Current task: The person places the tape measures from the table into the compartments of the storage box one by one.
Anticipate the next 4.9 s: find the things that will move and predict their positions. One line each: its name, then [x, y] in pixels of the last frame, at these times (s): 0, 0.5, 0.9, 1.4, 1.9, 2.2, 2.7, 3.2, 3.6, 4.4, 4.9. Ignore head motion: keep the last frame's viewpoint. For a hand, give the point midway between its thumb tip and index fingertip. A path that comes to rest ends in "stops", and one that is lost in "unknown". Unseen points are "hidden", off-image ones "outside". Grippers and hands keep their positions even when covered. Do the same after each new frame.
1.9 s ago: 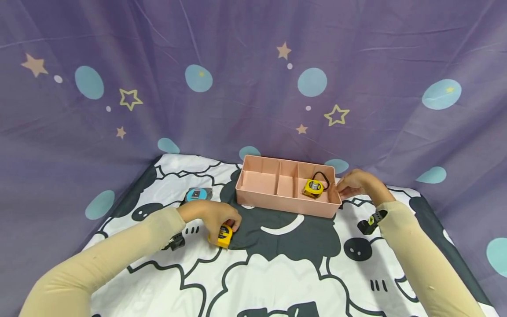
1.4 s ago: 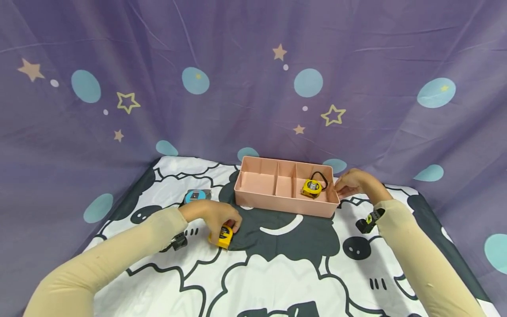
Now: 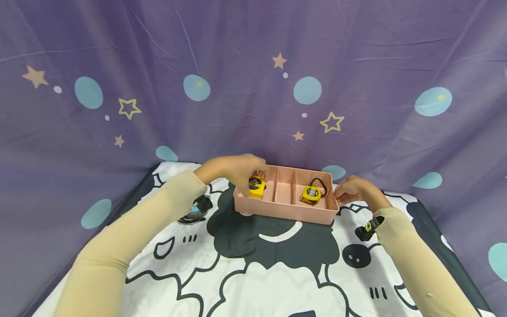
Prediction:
orange-yellow tape measure: [256, 187] [271, 176] [281, 170] [288, 167] [294, 168] [294, 170] [292, 174] [289, 177] stops
left hand: [251, 189] [265, 177] [276, 172] [284, 167] [289, 168] [289, 169] [287, 174] [284, 177] [284, 178] stops

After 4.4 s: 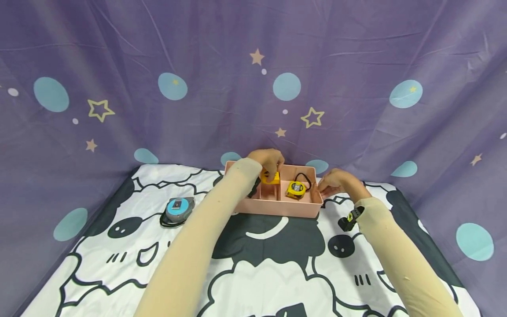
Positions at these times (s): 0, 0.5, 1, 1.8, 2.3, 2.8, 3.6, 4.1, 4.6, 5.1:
orange-yellow tape measure: [271, 178] [272, 178] [273, 179] [274, 181] [275, 182] [275, 184] [275, 186] stops

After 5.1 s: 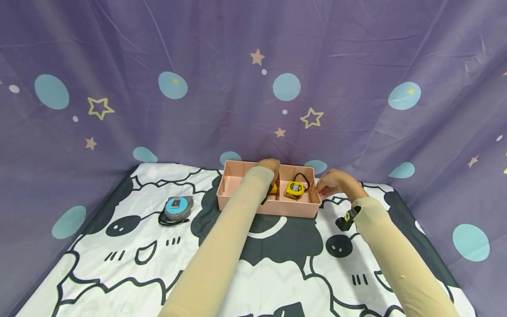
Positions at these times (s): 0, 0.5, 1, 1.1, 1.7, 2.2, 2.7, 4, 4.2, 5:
left hand: [267, 180] [267, 180] [268, 180] [266, 176] [231, 167] [194, 174] [186, 191] [175, 209] stops

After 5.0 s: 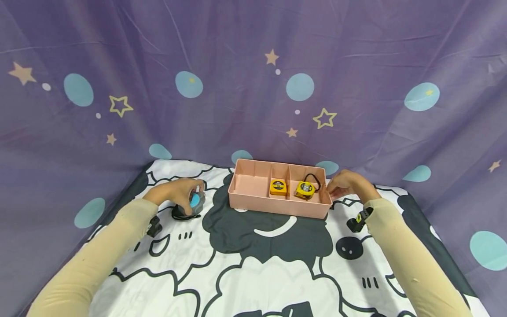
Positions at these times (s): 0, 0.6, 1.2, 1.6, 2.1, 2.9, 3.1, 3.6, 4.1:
blue and gray tape measure: [193, 201] [196, 195] [205, 177] [217, 165] [235, 148] [256, 148] [259, 151] [260, 159] [259, 163]
left hand: [189, 204] [192, 198] [201, 179] [214, 167] [232, 151] [253, 151] [256, 153] [257, 159] [258, 162]

